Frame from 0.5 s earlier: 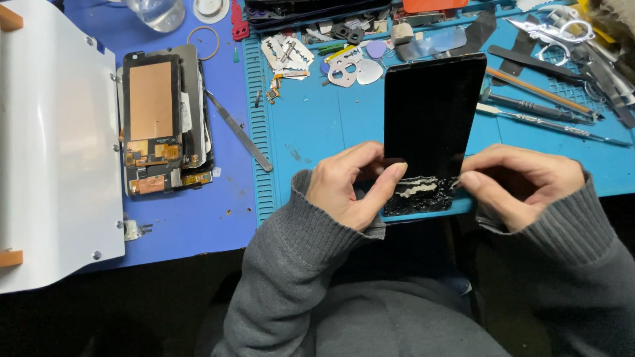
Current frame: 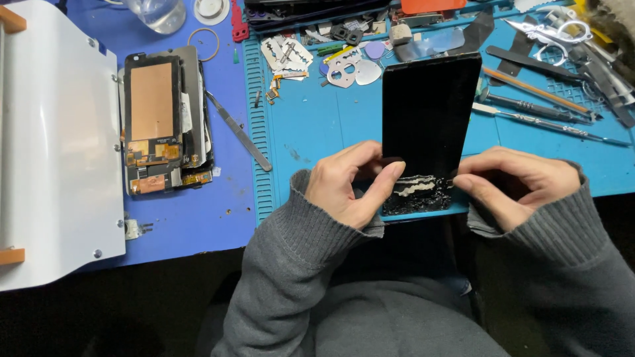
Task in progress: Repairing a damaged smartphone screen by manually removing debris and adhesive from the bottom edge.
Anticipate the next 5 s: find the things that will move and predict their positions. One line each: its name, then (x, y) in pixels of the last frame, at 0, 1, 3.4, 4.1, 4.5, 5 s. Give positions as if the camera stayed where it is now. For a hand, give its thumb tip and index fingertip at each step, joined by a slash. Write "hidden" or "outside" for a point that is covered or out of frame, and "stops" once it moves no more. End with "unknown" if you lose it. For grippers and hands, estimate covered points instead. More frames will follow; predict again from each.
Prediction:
right hand: (457, 174)/(459, 175) (445, 174)/(451, 176) (626, 265)/(613, 256) (450, 168)/(455, 172) (454, 166)/(467, 174) (469, 171)/(460, 160)

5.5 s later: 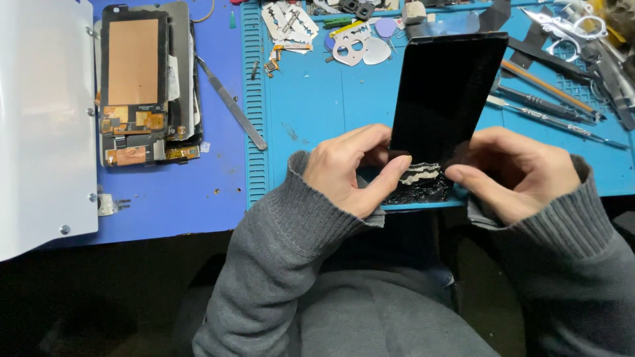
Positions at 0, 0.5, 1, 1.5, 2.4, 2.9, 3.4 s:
right hand: (451, 169)/(454, 152) (446, 175)/(451, 165) (452, 164)/(456, 164) (454, 160)/(459, 166) (467, 172)/(463, 177) (457, 176)/(459, 174) (449, 176)/(455, 177)

